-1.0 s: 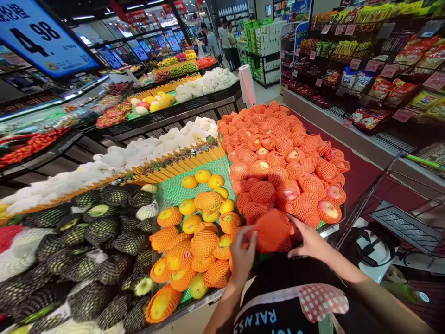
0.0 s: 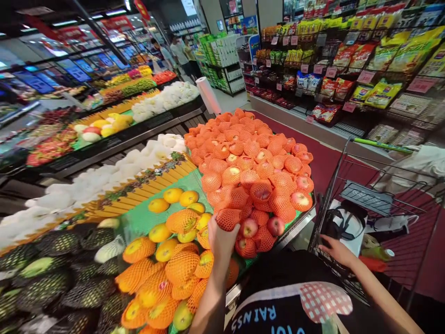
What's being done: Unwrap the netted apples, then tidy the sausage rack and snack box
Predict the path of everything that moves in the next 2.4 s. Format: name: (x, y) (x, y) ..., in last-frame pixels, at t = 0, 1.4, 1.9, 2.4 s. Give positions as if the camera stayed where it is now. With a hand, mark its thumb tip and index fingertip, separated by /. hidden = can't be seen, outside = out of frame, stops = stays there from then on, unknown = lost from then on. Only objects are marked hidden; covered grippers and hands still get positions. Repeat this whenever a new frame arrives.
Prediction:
red apple: (228, 219) (247, 233) (230, 223) (230, 221)
orange foam net: (228, 219) (267, 220) hidden hidden
left hand: (236, 223)/(221, 212) (256, 243)/(239, 221) (232, 234)/(225, 213) (222, 238)/(226, 212)
right hand: (317, 242)/(314, 237) (277, 210)/(270, 214) unknown

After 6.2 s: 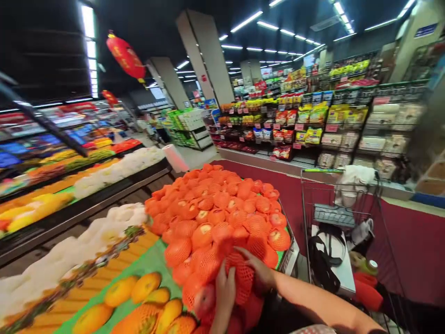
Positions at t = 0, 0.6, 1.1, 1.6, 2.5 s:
red apple: (238, 276) (250, 272) (238, 263) (233, 261) (230, 263)
orange foam net: (238, 276) (321, 289) hidden hidden hidden
left hand: (236, 267)/(235, 259) (258, 277)/(255, 261) (242, 270)/(238, 254) (240, 269)/(228, 251) (263, 267)/(257, 243)
right hand: (241, 264)/(233, 251) (316, 275)/(311, 271) (334, 273)/(332, 267) (252, 248)/(252, 232) (268, 263)/(267, 256)

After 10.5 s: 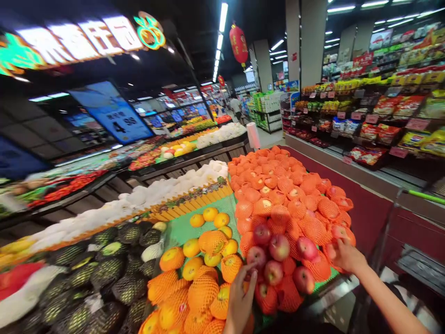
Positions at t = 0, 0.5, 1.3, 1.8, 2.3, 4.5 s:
orange foam net: (337, 253) (308, 261) (244, 279) (242, 281) (242, 291) (231, 288)
left hand: (256, 272)/(257, 266) (291, 292)/(288, 266) (228, 270)/(236, 271) (226, 273)/(235, 274) (223, 284)/(233, 285) (230, 291)/(227, 285)

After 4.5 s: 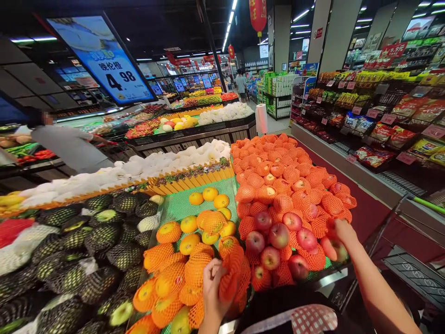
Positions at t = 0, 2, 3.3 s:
orange foam net: (233, 274) outside hidden
left hand: (231, 276)/(229, 271) (317, 310)/(320, 295) (253, 276)/(256, 266)
right hand: (331, 229)/(331, 229) outside unknown

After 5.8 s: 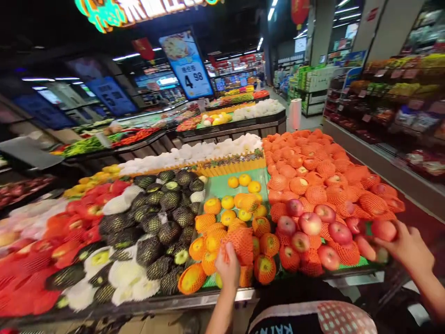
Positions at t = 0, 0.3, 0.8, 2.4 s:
red apple: (384, 230) (381, 230) hidden (370, 226)
orange foam net: (240, 246) (238, 240) (247, 247) (255, 246)
left hand: (229, 242)/(232, 246) (229, 240)/(230, 245) (241, 243)/(239, 250) (250, 244)/(247, 236)
right hand: (370, 233)/(385, 222) (372, 233)/(382, 221) (363, 228)/(365, 220) (273, 202)/(277, 191)

